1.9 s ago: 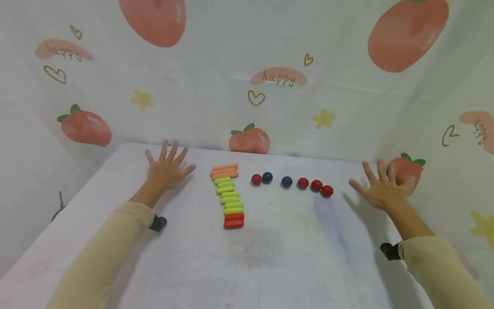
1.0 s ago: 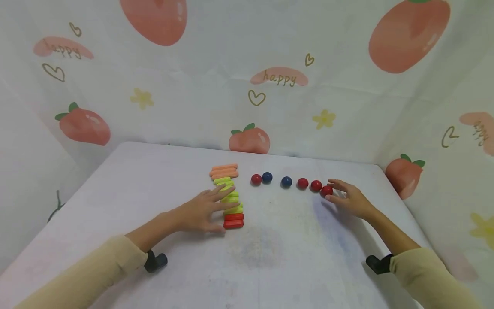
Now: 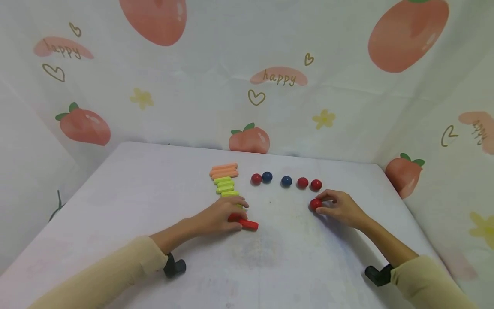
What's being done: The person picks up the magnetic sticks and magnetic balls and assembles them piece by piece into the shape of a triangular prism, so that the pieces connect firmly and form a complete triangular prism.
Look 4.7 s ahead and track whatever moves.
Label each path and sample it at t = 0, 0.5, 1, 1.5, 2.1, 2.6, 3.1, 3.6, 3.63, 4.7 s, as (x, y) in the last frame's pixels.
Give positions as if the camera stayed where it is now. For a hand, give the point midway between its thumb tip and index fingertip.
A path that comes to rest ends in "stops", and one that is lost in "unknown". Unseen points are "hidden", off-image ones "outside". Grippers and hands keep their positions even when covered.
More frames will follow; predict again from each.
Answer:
red magnetic ball: (316, 205) (297, 211) (293, 212) (293, 211) (293, 211) (292, 210) (296, 214) (298, 218) stops
red magnetic stick: (248, 225) (271, 210) (278, 211) (278, 209) (280, 205) (279, 204) (282, 206) (288, 207) stops
red magnetic ball: (256, 179) (256, 179) (256, 179) (257, 179) (258, 187) (266, 198) (268, 199) (279, 196) stops
red magnetic stick: (234, 217) (234, 217) (234, 217) (234, 217) (234, 217) (234, 217) (234, 217) (236, 216) (236, 217) (277, 218)
left hand: (242, 227) (265, 213) (273, 212) (256, 178) (256, 189) (264, 199) (262, 198) (233, 214) (232, 215) (275, 216)
right hand: (315, 205) (296, 214) (290, 214) (291, 215) (292, 214) (291, 214) (292, 216) (295, 221) stops

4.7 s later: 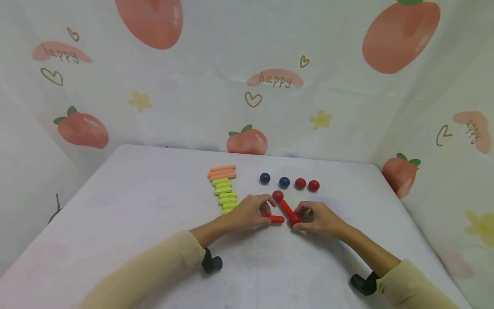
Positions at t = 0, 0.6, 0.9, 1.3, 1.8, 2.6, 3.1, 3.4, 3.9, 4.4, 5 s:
yellow magnetic stick: (226, 212) (226, 212) (226, 212) (226, 212) (229, 212) (263, 203) (270, 204) stops
blue magnetic ball: (265, 179) (265, 179) (265, 179) (265, 179) (265, 179) (265, 179) (265, 179) (265, 179) (262, 184) (260, 203) (264, 216)
left hand: (272, 217) (274, 210) (263, 193) (243, 200) (226, 213) (261, 201) (267, 196) (262, 180) (263, 184) (260, 204) (263, 217)

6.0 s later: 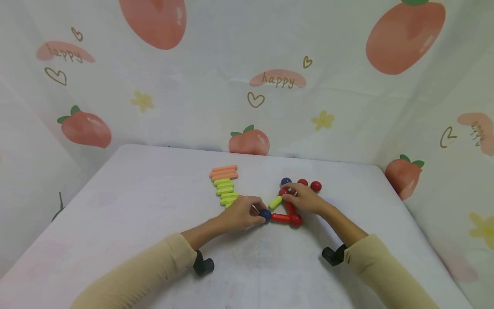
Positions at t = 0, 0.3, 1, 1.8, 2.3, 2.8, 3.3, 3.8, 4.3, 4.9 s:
yellow magnetic stick: hidden hidden hidden (233, 207) (257, 198) (282, 183) stops
yellow magnetic stick: (228, 202) (228, 202) (228, 202) (228, 202) (228, 202) (228, 202) (230, 201) (231, 201) (245, 200) (266, 203)
left hand: (264, 218) (266, 218) (250, 204) (232, 208) (257, 194) (282, 180) (259, 183) (227, 198) (245, 202) (270, 208)
right hand: (280, 195) (279, 194) (293, 212) stops

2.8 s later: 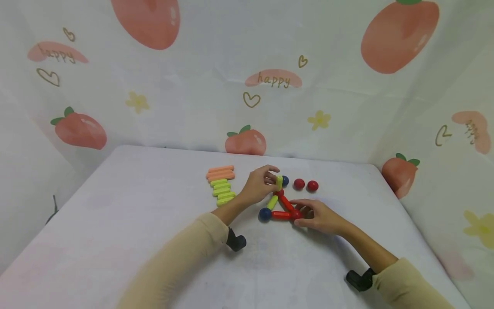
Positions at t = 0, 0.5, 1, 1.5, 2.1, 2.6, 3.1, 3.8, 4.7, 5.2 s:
yellow magnetic stick: (225, 201) (227, 201) (228, 202) (242, 201) (263, 204) (264, 205) (268, 207) stops
red magnetic ball: (312, 185) (312, 185) (312, 185) (312, 185) (312, 185) (312, 185) (312, 185) (312, 185) (281, 176) (281, 177)
left hand: (279, 180) (255, 183) (223, 199) (241, 202) (267, 209) (266, 214) (268, 218) stops

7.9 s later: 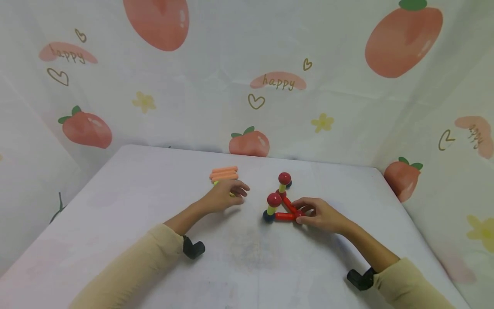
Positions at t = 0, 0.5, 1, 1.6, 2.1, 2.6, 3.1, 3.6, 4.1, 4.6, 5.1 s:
long orange magnetic stick: (225, 177) (225, 177) (225, 177) (225, 177) (225, 177) (229, 177) (233, 167) (270, 187) (277, 189) (281, 189) (282, 189)
left hand: (244, 197) (227, 196) (230, 197) (231, 198) (219, 179) (220, 180) (229, 172) (267, 197) (276, 195) (283, 192) (284, 192)

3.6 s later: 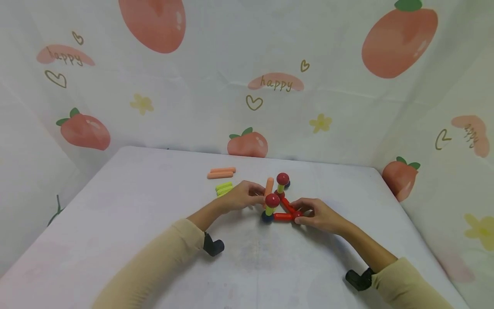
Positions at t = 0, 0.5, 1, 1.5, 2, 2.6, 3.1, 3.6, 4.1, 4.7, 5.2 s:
red magnetic ball: (297, 218) (297, 218) (297, 218) (297, 218) (297, 218) (297, 218) (297, 218) (297, 218) (297, 218) (292, 221) (280, 223)
red magnetic stick: (283, 217) (283, 217) (283, 217) (283, 217) (283, 217) (283, 217) (283, 217) (283, 217) (283, 217) (278, 219) (270, 212)
blue magnetic ball: (267, 218) (267, 218) (267, 218) (267, 218) (267, 218) (267, 218) (267, 218) (267, 218) (267, 218) (263, 217) (262, 200)
yellow magnetic stick: (280, 189) (280, 189) hidden hidden hidden hidden hidden hidden hidden hidden (292, 191)
yellow magnetic stick: (269, 211) (269, 211) (269, 211) (269, 211) (269, 211) (269, 211) (269, 211) (269, 211) (269, 211) (265, 210) (262, 192)
red magnetic ball: (283, 179) (283, 179) (283, 179) (283, 179) (283, 179) (283, 179) (283, 179) (283, 179) (283, 179) (286, 180) (294, 181)
red magnetic ball: (272, 201) (272, 201) (272, 201) (272, 201) (272, 201) (272, 201) (272, 201) (272, 201) (272, 201) (268, 200) (264, 182)
yellow magnetic stick: (229, 200) (229, 200) (229, 200) (229, 200) (229, 200) (234, 201) (267, 185) (282, 192) (281, 188) (278, 189) (280, 182)
long orange magnetic stick: (269, 187) (275, 189) (279, 190) (280, 189) (279, 191) (279, 191) (279, 191) hidden hidden hidden (277, 191)
left hand: (266, 197) (274, 196) (281, 192) (282, 192) (238, 184) (231, 202) (263, 182) (280, 189) (278, 184) (266, 208) (261, 194)
right hand: (291, 215) (290, 215) (290, 215) (290, 215) (290, 215) (290, 215) (290, 215) (290, 215) (290, 215) (287, 220) (290, 199)

